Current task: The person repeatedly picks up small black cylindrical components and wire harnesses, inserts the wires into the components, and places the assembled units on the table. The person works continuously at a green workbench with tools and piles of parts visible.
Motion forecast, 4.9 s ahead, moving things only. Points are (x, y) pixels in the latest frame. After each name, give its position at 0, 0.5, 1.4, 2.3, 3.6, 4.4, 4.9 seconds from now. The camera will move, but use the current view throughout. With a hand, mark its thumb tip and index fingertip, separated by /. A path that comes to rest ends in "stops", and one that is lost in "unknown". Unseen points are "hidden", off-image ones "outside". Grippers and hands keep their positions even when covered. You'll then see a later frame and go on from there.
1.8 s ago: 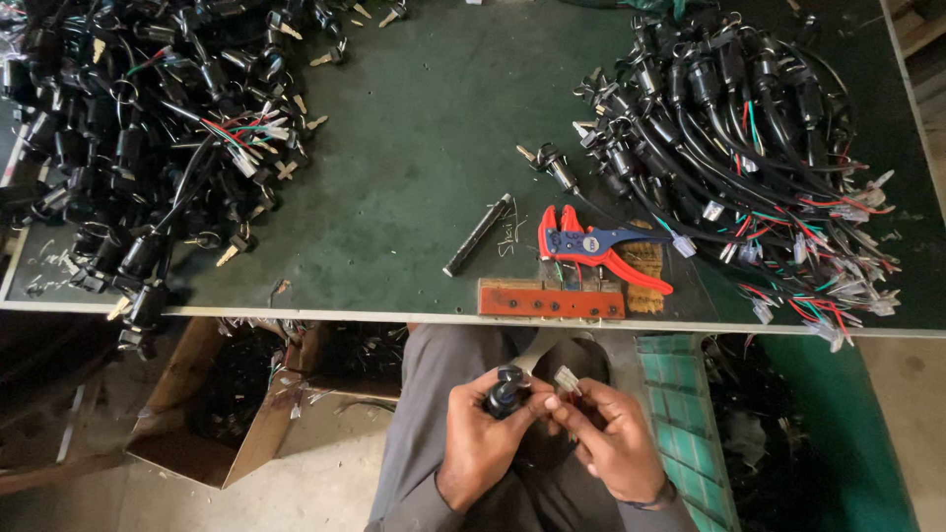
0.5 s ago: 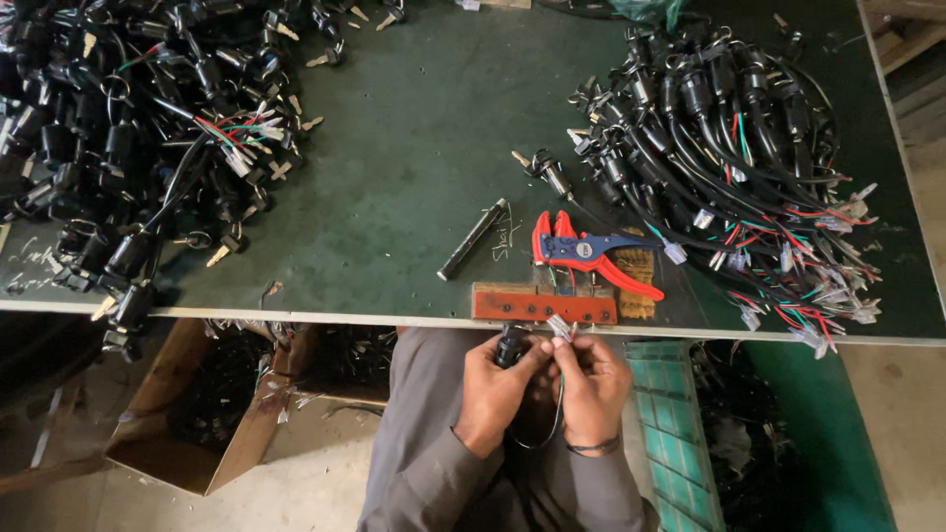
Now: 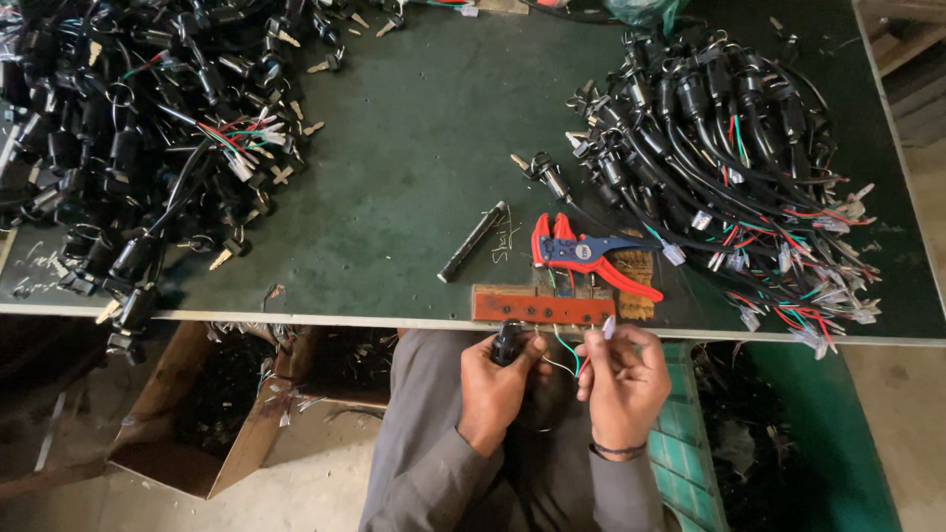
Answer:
black ignition switch with wire harness: (507, 344) (501, 343) (517, 347) (516, 342) (507, 338) (518, 377) (565, 434)
left hand: (540, 338)/(539, 342) (537, 329)/(534, 335) (551, 340)/(549, 359) (547, 336)/(552, 352) (540, 331)/(541, 341) (543, 365)/(536, 342) (563, 470)/(559, 427)
right hand: (594, 335)/(609, 332) (585, 341)/(591, 331) (575, 352)/(583, 358) (615, 353)/(621, 334) (559, 344)/(553, 341) (556, 338)/(544, 341) (591, 439)/(574, 423)

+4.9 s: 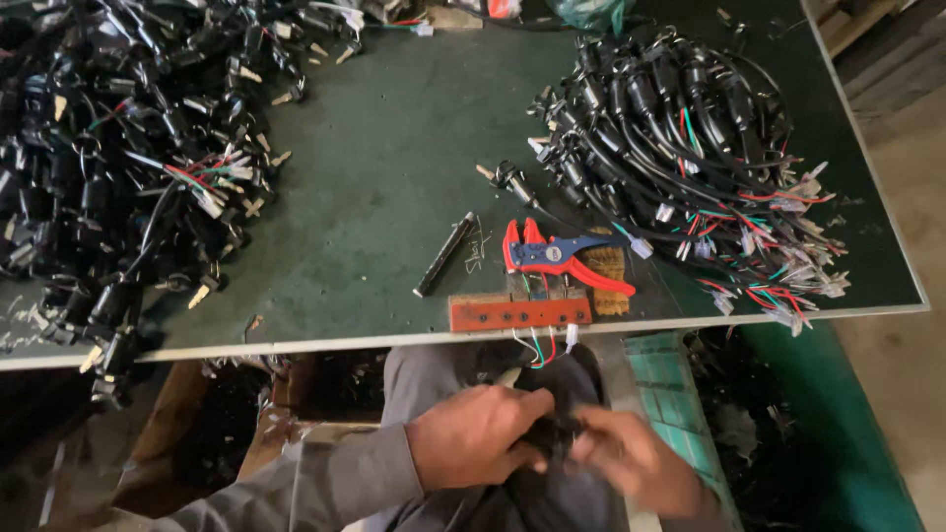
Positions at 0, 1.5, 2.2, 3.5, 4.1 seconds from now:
black ignition switch with wire harness: (547, 434) (506, 413) (519, 435) (553, 481) hidden
keys on a ring: (573, 432) (762, 414) (562, 443) (546, 439) hidden
left hand: (543, 469)/(536, 427) (525, 439)/(533, 405) (525, 456)/(543, 418) (570, 522)/(533, 454) (475, 444)/(503, 454)
right hand: (576, 438)/(559, 424) (753, 439)/(721, 432) (572, 448)/(594, 447) (565, 467)/(556, 454) (772, 152)/(784, 128)

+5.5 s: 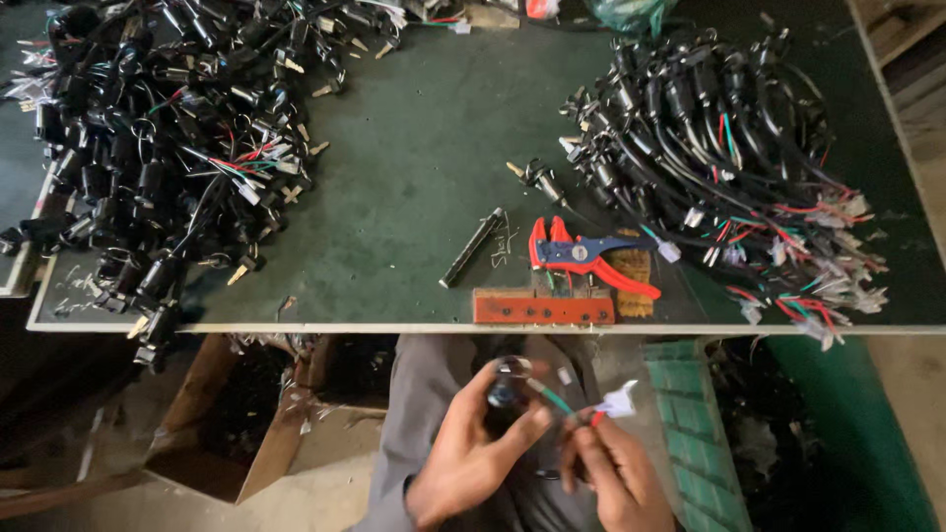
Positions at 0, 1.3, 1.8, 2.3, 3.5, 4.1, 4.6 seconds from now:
black ignition switch with wire harness: (507, 393) (501, 421) (493, 416) (493, 357) (510, 351) stops
left hand: (538, 417)/(536, 378) (551, 433)/(537, 430) (543, 420)/(540, 417) (526, 349)/(527, 347) (543, 348)/(547, 359) stops
right hand: (587, 434)/(569, 441) (555, 444)/(546, 433) (548, 432)/(538, 420) (548, 353)/(553, 358) (578, 335)/(576, 337) (562, 349)/(566, 351) (558, 324)/(562, 315)

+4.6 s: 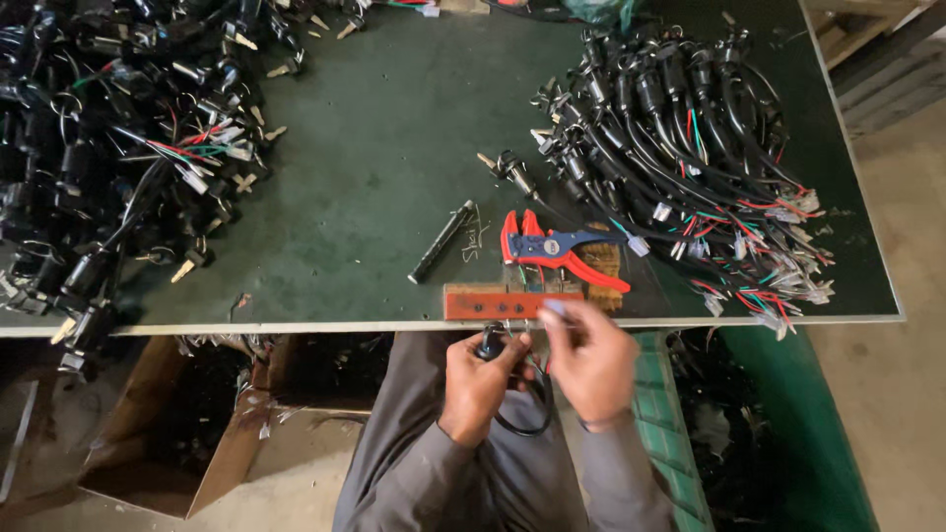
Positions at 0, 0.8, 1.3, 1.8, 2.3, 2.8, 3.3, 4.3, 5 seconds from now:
black ignition switch with wire harness: (489, 346) (490, 345) (489, 342) (544, 417) (561, 430) (558, 440) (579, 431) (550, 436) (547, 425)
keys on a ring: hidden hidden hidden hidden (597, 438) (593, 455) (680, 464) (588, 459) (577, 440)
left hand: (525, 337)/(526, 347) (525, 336)/(526, 348) (523, 333)/(521, 343) (546, 434)/(547, 391) (568, 460)/(569, 426) (565, 479)/(572, 443) (585, 463)/(603, 429) (529, 448)/(578, 426) (527, 436)/(576, 414)
right hand: (544, 315)/(547, 306) (556, 327)/(559, 338) (536, 341)/(523, 343) (528, 336)/(522, 337) (579, 452)/(566, 436) (576, 468)/(589, 443) (698, 477)/(677, 475) (607, 485)/(619, 467) (608, 473)/(590, 449)

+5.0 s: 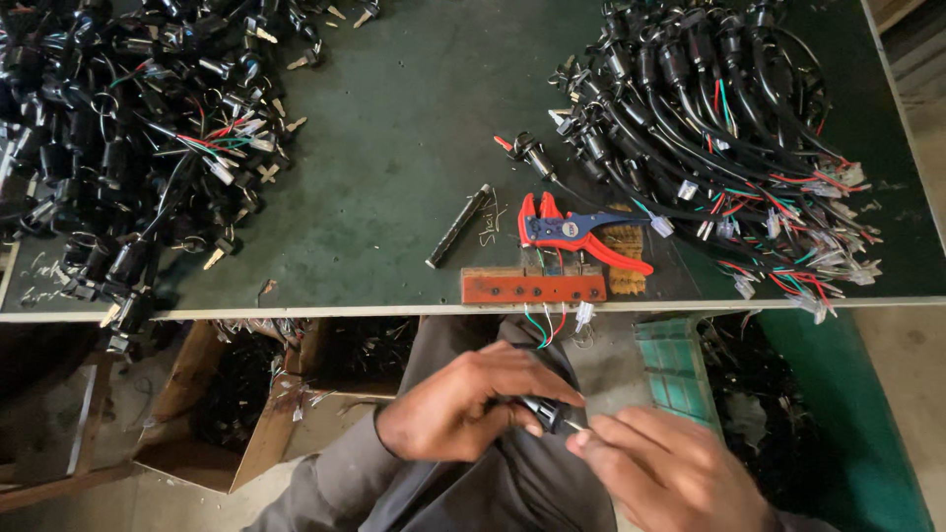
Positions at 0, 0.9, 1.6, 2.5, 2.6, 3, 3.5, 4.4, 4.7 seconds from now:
black ignition switch with wire harness: (547, 412) (550, 424) (303, 459) hidden hidden hidden hidden hidden hidden
black ignition switch with wire harness: (130, 262) (130, 262) (130, 262) (152, 243) (117, 251) (358, 373) (494, 407) (489, 402) (487, 406)
left hand: (525, 423)/(574, 401) (521, 432)/(570, 410) (290, 468)/(302, 432) (173, 240)/(150, 245) (131, 232)/(118, 233) (375, 393)/(399, 368) (514, 420)/(514, 378) (533, 403)/(542, 389) (537, 403)/(533, 395)
right hand: (611, 463)/(590, 437) (598, 469)/(585, 448) (614, 424)/(604, 416) (606, 443)/(605, 437) (612, 439)/(611, 431) (586, 411)/(585, 383) (569, 408)/(550, 400) (558, 416)/(550, 399) (552, 415)/(555, 394)

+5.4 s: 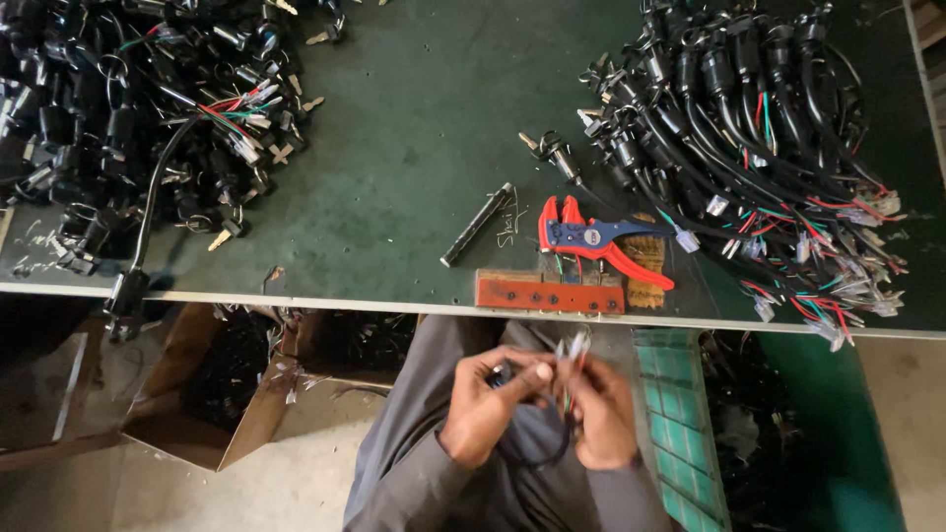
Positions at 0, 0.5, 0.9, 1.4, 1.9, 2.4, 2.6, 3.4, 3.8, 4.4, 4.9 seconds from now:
black ignition switch with wire harness: (503, 375) (503, 337) (509, 341) (518, 345) (519, 342) (518, 339) (521, 340) (602, 505) (557, 427) (553, 430) (526, 418)
keys on a ring: hidden hidden hidden hidden hidden hidden hidden (619, 501) (587, 429) (586, 442) (719, 442)
left hand: (544, 370)/(548, 365) (537, 325)/(541, 328) (545, 323)/(553, 332) (555, 330)/(556, 346) (554, 328)/(558, 345) (551, 325)/(555, 339) (553, 327)/(555, 341) (579, 521)/(617, 470) (565, 457)/(576, 405) (554, 460)/(575, 405) (547, 448)/(557, 410)
right hand: (563, 367)/(563, 377) (558, 323)/(561, 328) (578, 331)/(581, 320) (579, 335)/(583, 339) (565, 308)/(573, 303) (597, 330)/(600, 327) (602, 333)/(601, 328) (564, 327)/(555, 331) (588, 436)/(586, 426) (580, 457)/(583, 422) (710, 427)/(692, 421)

